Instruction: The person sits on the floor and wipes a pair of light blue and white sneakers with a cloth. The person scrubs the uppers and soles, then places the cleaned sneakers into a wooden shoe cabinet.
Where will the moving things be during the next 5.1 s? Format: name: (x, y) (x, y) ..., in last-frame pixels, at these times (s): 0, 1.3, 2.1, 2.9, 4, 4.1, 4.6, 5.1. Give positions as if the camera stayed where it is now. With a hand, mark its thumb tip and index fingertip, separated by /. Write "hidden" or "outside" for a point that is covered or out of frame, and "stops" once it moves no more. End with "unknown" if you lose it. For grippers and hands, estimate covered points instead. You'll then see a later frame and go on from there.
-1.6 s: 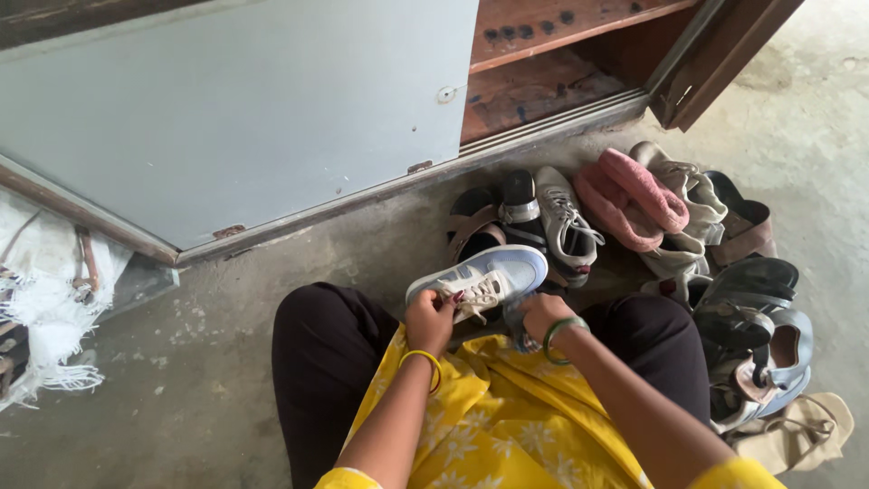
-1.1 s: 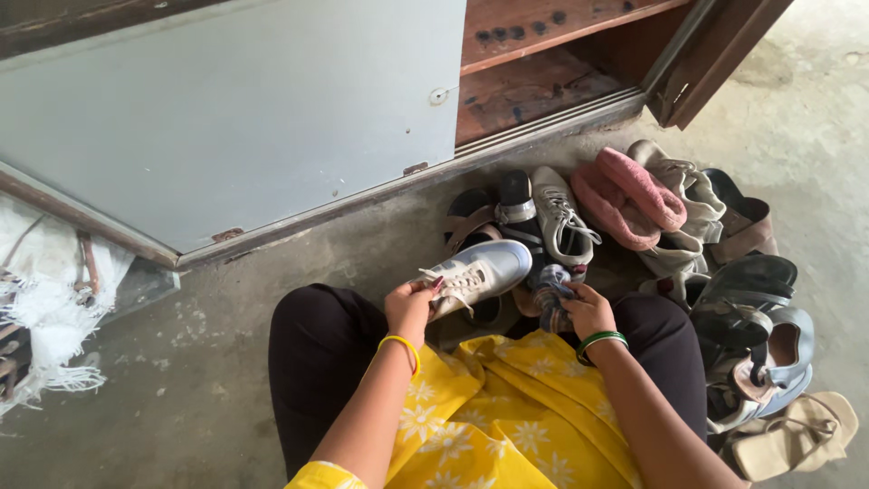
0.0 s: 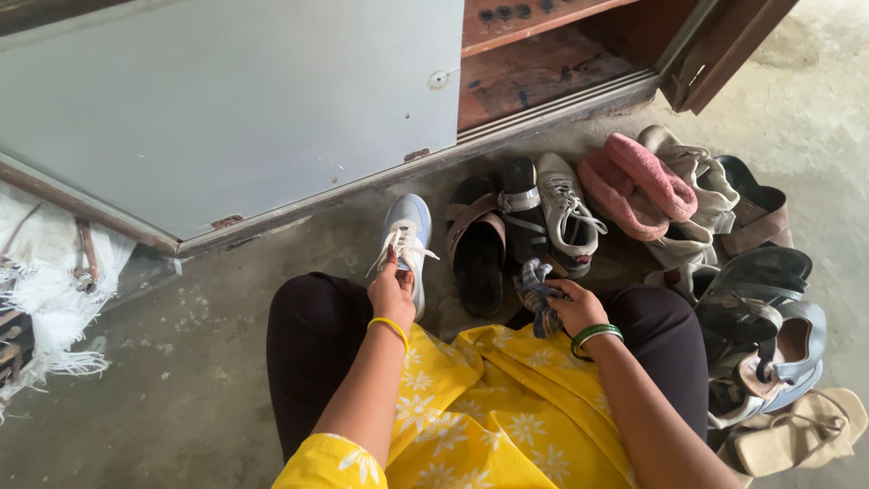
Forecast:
light blue and white sneaker: (406, 249) (404, 228) stops
blue checked cloth: (538, 295) (535, 270) (561, 255) (574, 250) (603, 237) (617, 242) (638, 257) (654, 255)
left hand: (390, 250)/(393, 255) (436, 223)/(372, 186) (525, 257)/(496, 216) (530, 274)/(515, 249) (541, 277)/(546, 240) (544, 276)/(547, 240) (558, 282)/(562, 246) (592, 264)/(599, 226)
right hand: (550, 301)/(545, 284) (546, 270)/(542, 255) (566, 254)/(559, 241) (584, 256)/(585, 238) (614, 252)/(626, 253) (624, 253)/(643, 252) (652, 260)/(663, 248) (666, 255)/(688, 238)

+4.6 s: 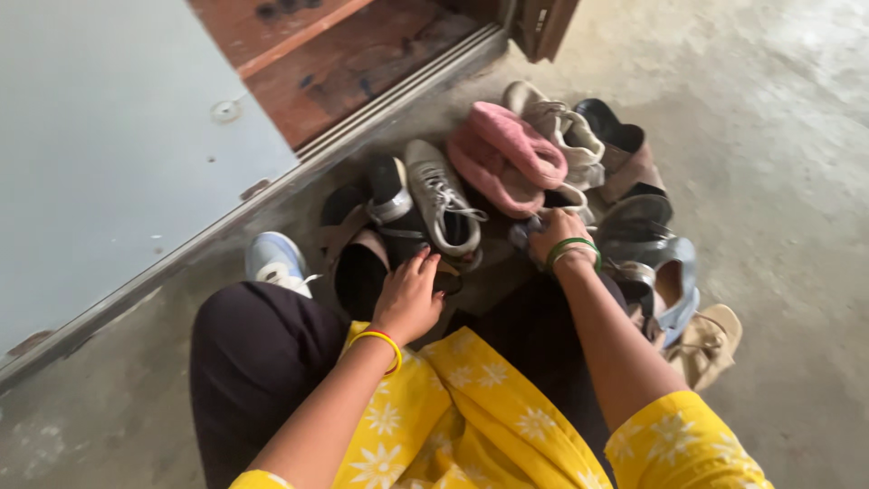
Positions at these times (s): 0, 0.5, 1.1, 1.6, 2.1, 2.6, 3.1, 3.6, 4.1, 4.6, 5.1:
blue checked cloth: (525, 234) (540, 227) (514, 229) (493, 231) (512, 229) (508, 253) (521, 254) (534, 255) (523, 223) (438, 312) (418, 339)
grey sneaker with maroon heel tab: (443, 201) (443, 201) (443, 201) (436, 194) (435, 225) (443, 224) (442, 188) stops
dirty off-white sneaker: (570, 202) (570, 202) (570, 202) (570, 202) (570, 202) (570, 202) (570, 202) (548, 192) (526, 182) (476, 251) (493, 236)
left hand: (444, 294)/(439, 254) (471, 267)/(468, 225) (450, 272)/(460, 245) (446, 224)/(443, 226) (411, 243)/(406, 234) (448, 270)/(436, 256) (463, 235)/(465, 232) (445, 216)/(446, 210) (439, 243)/(432, 196) (387, 299)/(381, 260) (362, 324)/(362, 299)
right hand: (537, 234)/(547, 217) (550, 225)/(568, 200) (536, 237)/(541, 224) (508, 230)/(520, 231) (525, 229)/(529, 229) (510, 262)/(525, 237) (533, 258)/(537, 232) (541, 240)/(540, 234) (527, 204)/(525, 203) (463, 299)/(456, 284) (444, 330)/(441, 307)

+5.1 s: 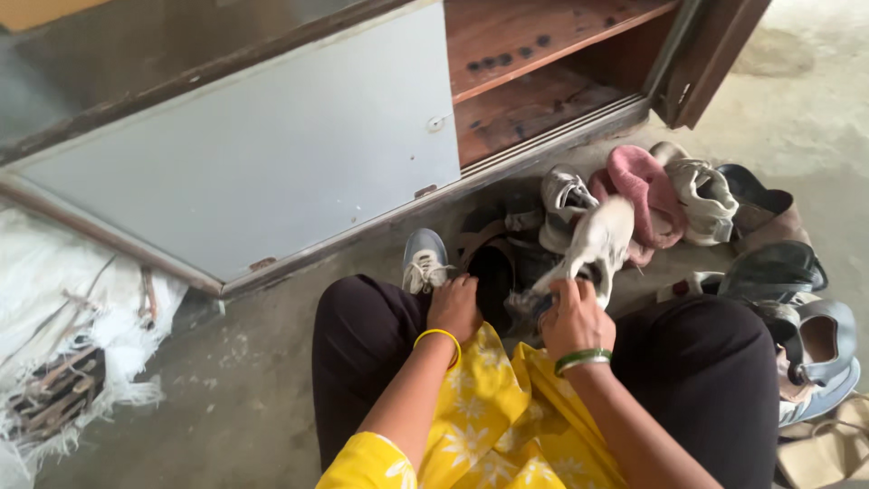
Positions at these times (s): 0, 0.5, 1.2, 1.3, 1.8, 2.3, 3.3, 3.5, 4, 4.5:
light blue and white sneaker: (821, 401) (821, 401) (821, 401) (821, 401) (821, 401) (777, 372) (683, 223) (553, 244) (458, 286) (472, 278)
blue checked cloth: (528, 308) (518, 264) (552, 282) (577, 273) (724, 380) (719, 348) (702, 247) (568, 274) (488, 316) (563, 262)
dirty off-white sneaker: (596, 249) (556, 192) (609, 205) stops
left hand: (471, 301)/(473, 281) (457, 314)/(459, 283) (513, 294)/(517, 256) (545, 291)/(553, 254) (746, 346)/(761, 317) (741, 368)/(785, 362) (671, 202)/(698, 185) (543, 260)/(566, 208) (453, 333)/(451, 310) (489, 296)/(483, 271)
right hand: (553, 304)/(553, 284) (545, 251)/(541, 236) (581, 264)/(576, 247) (623, 269)/(624, 253) (737, 375)/(757, 368) (687, 403)/(687, 392) (709, 217)/(707, 196) (569, 248)/(569, 216) (504, 293)/(509, 275) (577, 275)/(581, 254)

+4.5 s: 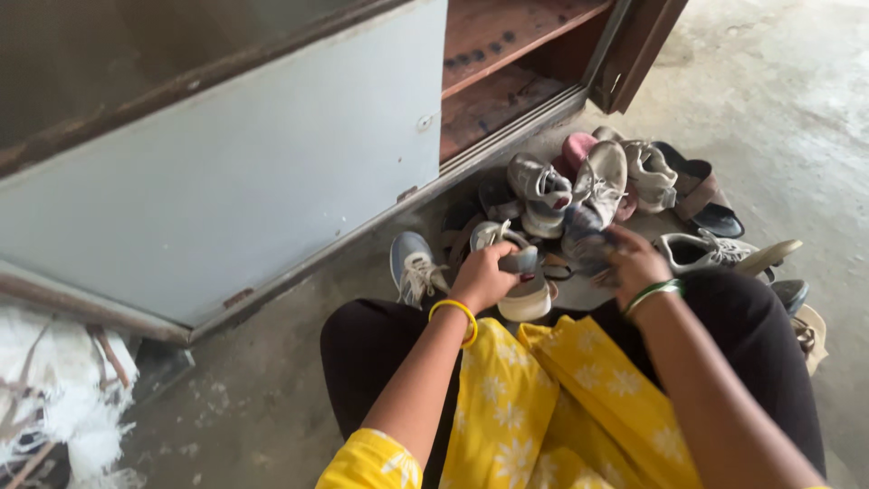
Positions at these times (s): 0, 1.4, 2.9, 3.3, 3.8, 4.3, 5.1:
blue checked cloth: (585, 240) (600, 192) (544, 245) (543, 319) (519, 327) (525, 330) (527, 215)
left hand: (530, 280)/(516, 257) (473, 312)/(465, 290) (481, 297)/(470, 298) (482, 306)/(476, 295) (487, 334)/(477, 321) (468, 309)/(460, 274) (471, 305)/(470, 302)
right hand: (603, 251)/(601, 231) (605, 223)/(611, 204) (569, 248)/(569, 241) (565, 306)/(540, 297) (541, 322)/(532, 314) (541, 312)/(525, 319) (550, 220)/(546, 214)

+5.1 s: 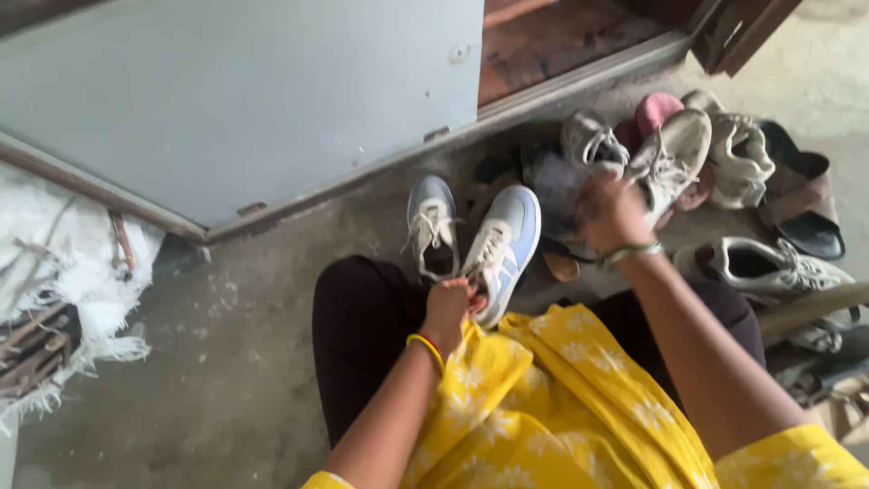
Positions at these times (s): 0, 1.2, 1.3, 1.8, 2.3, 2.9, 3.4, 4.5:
light blue and white sneaker: (500, 253) (507, 258) (516, 275) (522, 297) (504, 265) (503, 260) (496, 254) (507, 254)
blue checked cloth: (557, 194) (604, 212) (698, 155) (593, 171) (551, 265) (558, 288) (546, 295) (526, 248)
left hand: (474, 280)/(475, 276) (487, 266)/(489, 274) (502, 276)/(502, 287) (512, 284)/(504, 293) (490, 284)/(483, 284) (485, 279)/(478, 277) (488, 287)/(485, 275) (489, 282)/(494, 269)
right hand: (582, 206)/(580, 197) (622, 230)/(629, 209) (676, 212)/(696, 199) (615, 219)/(617, 194) (587, 300)/(576, 296) (551, 255)/(552, 231) (544, 279)/(540, 273) (555, 287)/(532, 253)

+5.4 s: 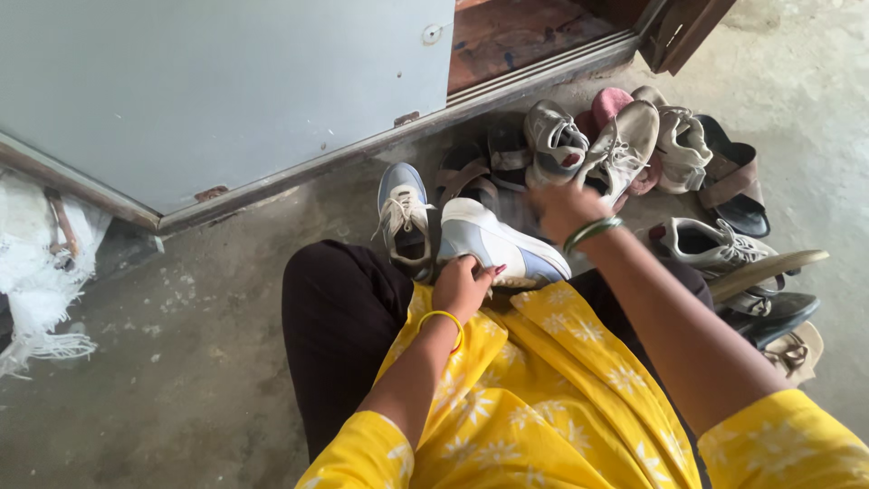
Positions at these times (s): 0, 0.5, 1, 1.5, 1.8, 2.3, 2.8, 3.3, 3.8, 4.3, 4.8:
light blue and white sneaker: (498, 249) (501, 238) (501, 239) (507, 231) (521, 234) (517, 235) (507, 242) (506, 231) (514, 201) (484, 192) (475, 193)
blue checked cloth: (519, 211) (550, 203) (551, 243) (517, 264) (738, 120) (610, 159) (567, 196) (561, 174) (538, 248) (503, 289) (582, 121)
left hand: (493, 270)/(479, 272) (484, 246)/(473, 256) (492, 219)/(472, 228) (495, 205)/(481, 220) (473, 220)/(474, 204) (447, 232)/(455, 224) (499, 225)/(489, 211) (518, 185)/(494, 208) (496, 152)/(493, 172) (450, 145)/(444, 175) (436, 152)/(433, 172)
right hand: (544, 209)/(525, 201) (584, 206)/(575, 194) (596, 250)/(589, 241) (546, 264)/(535, 252) (682, 172)/(739, 143) (633, 194)/(649, 166) (597, 207)/(589, 192) (617, 204)/(596, 185) (562, 245)/(558, 227) (509, 278)/(506, 269) (539, 178)/(544, 158)

